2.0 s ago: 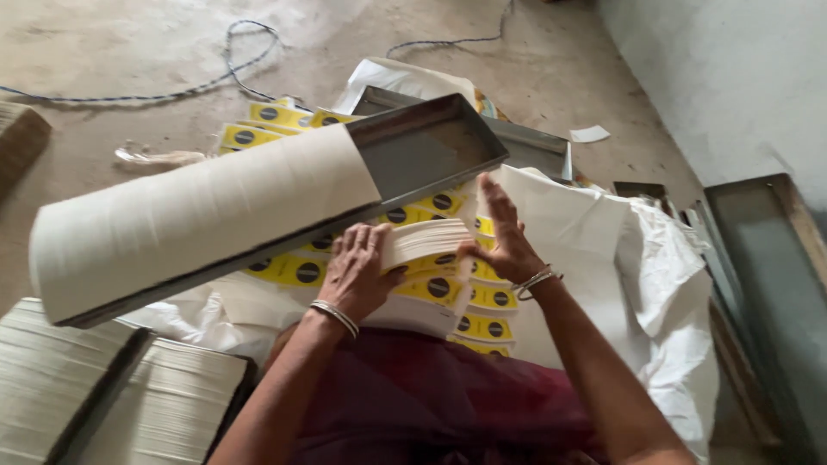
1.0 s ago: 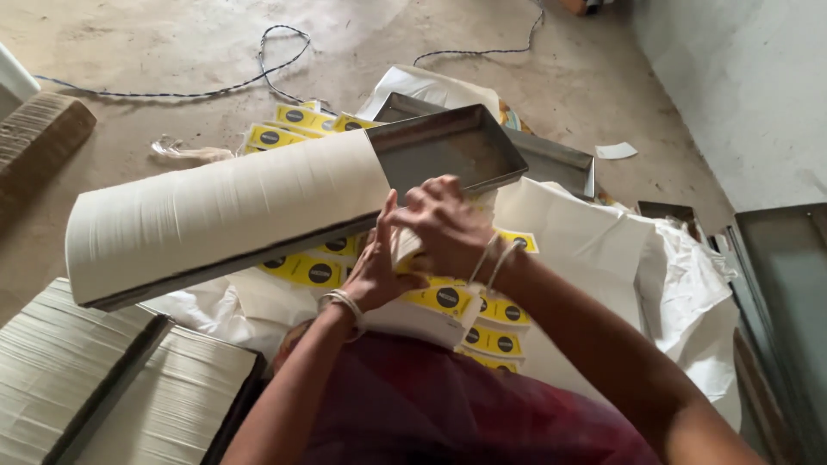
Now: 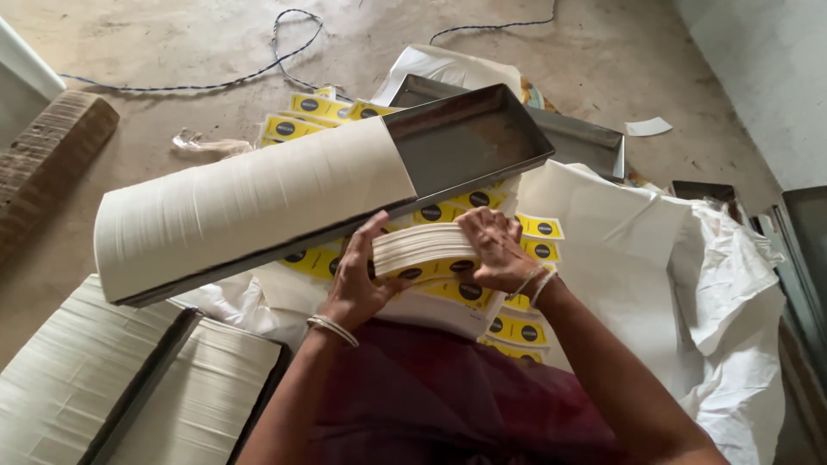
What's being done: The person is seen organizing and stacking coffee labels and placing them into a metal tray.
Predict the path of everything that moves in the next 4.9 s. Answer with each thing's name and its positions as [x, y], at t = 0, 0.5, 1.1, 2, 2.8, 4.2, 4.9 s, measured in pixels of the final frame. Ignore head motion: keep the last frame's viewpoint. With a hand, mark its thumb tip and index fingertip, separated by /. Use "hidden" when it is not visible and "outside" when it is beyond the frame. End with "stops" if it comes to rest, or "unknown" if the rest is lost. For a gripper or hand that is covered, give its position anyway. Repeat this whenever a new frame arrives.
stack of yellow coffee labels: [423, 249] [431, 262] [427, 262] [406, 138] [400, 160] [403, 165] hidden
left hand: [411, 288]/[379, 213] [413, 295]/[400, 235] [412, 297]/[402, 224] [347, 208]/[331, 170] [383, 172]/[390, 162] [404, 198]/[400, 156] [514, 367]/[530, 358]
right hand: [466, 282]/[457, 232] [510, 244]/[484, 217] [463, 291]/[470, 228] [405, 162]/[435, 134] [412, 181]/[407, 172] [411, 222]/[413, 157] [461, 194]/[484, 140]

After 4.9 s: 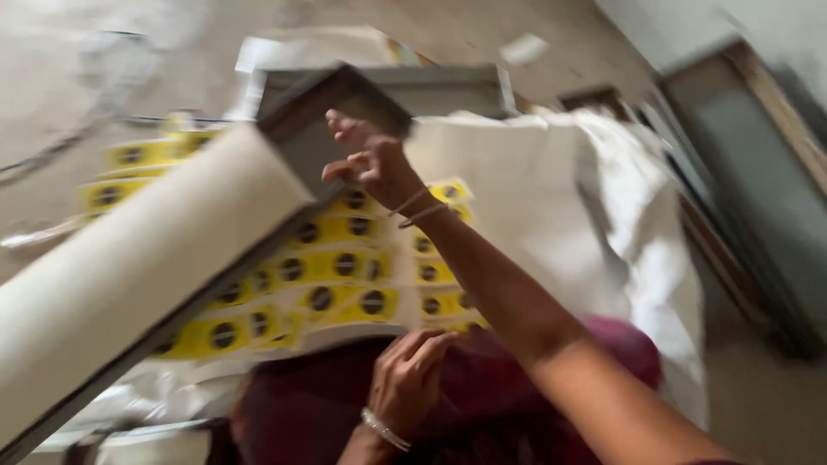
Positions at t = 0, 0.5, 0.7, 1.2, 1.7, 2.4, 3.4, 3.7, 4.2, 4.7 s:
stack of yellow coffee labels: hidden [492, 321] [492, 321] [492, 321] [492, 321] [492, 321] [492, 321] [492, 321] [494, 326] [513, 332]
single yellow coffee label: hidden hidden hidden hidden hidden [482, 276] [543, 231] stops
left hand: [438, 353]/[450, 338] [475, 269]/[475, 266] [484, 237]/[482, 235] [487, 244]/[496, 241] [473, 245]/[488, 244] [470, 256]/[489, 245] [499, 354]/[494, 338] [505, 382]/[485, 388] [481, 344]/[485, 338] [500, 314]/[505, 317]
right hand: [332, 190]/[337, 123] [508, 251]/[500, 262] [493, 259]/[492, 257] [467, 266]/[468, 264] [476, 272]/[490, 273] [482, 273]/[481, 272] [547, 259]/[554, 262] [493, 317]/[511, 321] [485, 320]/[493, 324] [486, 334]/[502, 334]

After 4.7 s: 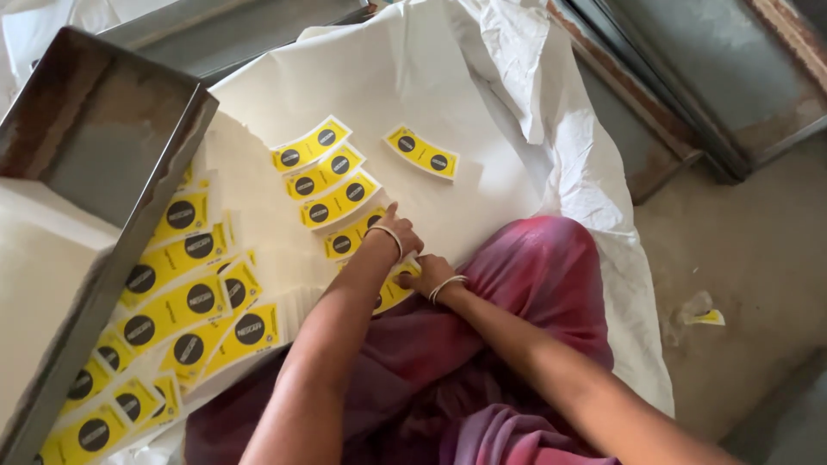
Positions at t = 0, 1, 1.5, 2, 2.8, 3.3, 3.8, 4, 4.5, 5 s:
stack of yellow coffee labels: [395, 287] [398, 288] [405, 313] [464, 177] [492, 175] [396, 277] [357, 361] [379, 334] [342, 329] [327, 283]
single yellow coffee label: [421, 152] [421, 152] [421, 152] [421, 152] [421, 152] [421, 152] [421, 152] [421, 152] [421, 152] [400, 157]
left hand: [409, 252]/[416, 252] [403, 253]/[420, 250] [405, 251]/[422, 250] [413, 239]/[422, 241] [442, 244]/[432, 233] [371, 249]/[389, 222] [334, 280]/[387, 251] [376, 270]/[403, 249] [396, 308]/[414, 289] [350, 279]/[364, 272]
right hand: [398, 279]/[418, 271] [396, 278]/[409, 260] [426, 319]/[437, 296] [494, 182]/[499, 159] [531, 165]/[531, 146] [456, 248]/[443, 243] [409, 325]/[425, 286] [408, 318]/[410, 283] [443, 171]/[446, 166] [403, 187]/[425, 148]

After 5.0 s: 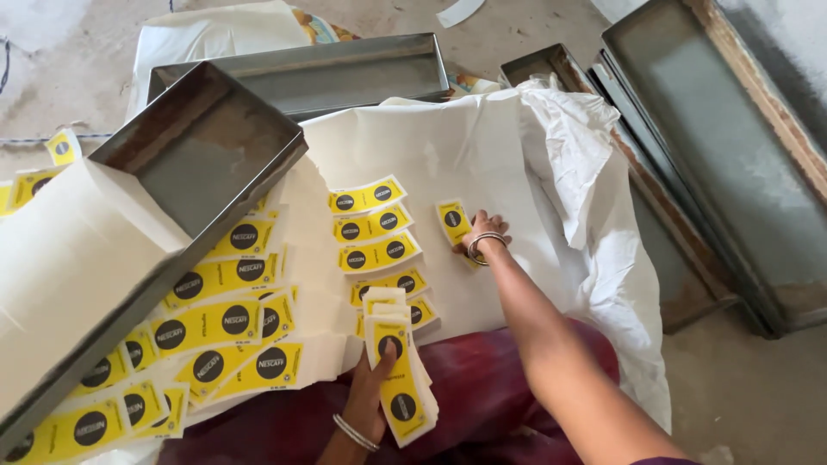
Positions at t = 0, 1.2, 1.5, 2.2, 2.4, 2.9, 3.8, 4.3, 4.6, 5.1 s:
stack of yellow coffee labels: [397, 372] [263, 448] [187, 370] [143, 403] [157, 389] [205, 364] [177, 371] [197, 359] [159, 387] [140, 410]
left hand: [391, 342]/[403, 336] outside/[206, 387] [173, 442]/[139, 351] outside/[69, 388] outside/[89, 372] [219, 428]/[73, 347] [208, 444]/[73, 353] [212, 440]/[85, 355] [187, 457]/[33, 376] outside/[58, 413]
right hand: [452, 252]/[480, 219] outside/[231, 385] [231, 406]/[187, 314] [215, 443]/[144, 333] [229, 429]/[133, 329] [280, 381]/[192, 288] [200, 384]/[202, 246] [245, 351]/[237, 269] [244, 405]/[198, 321] [241, 402]/[182, 340]

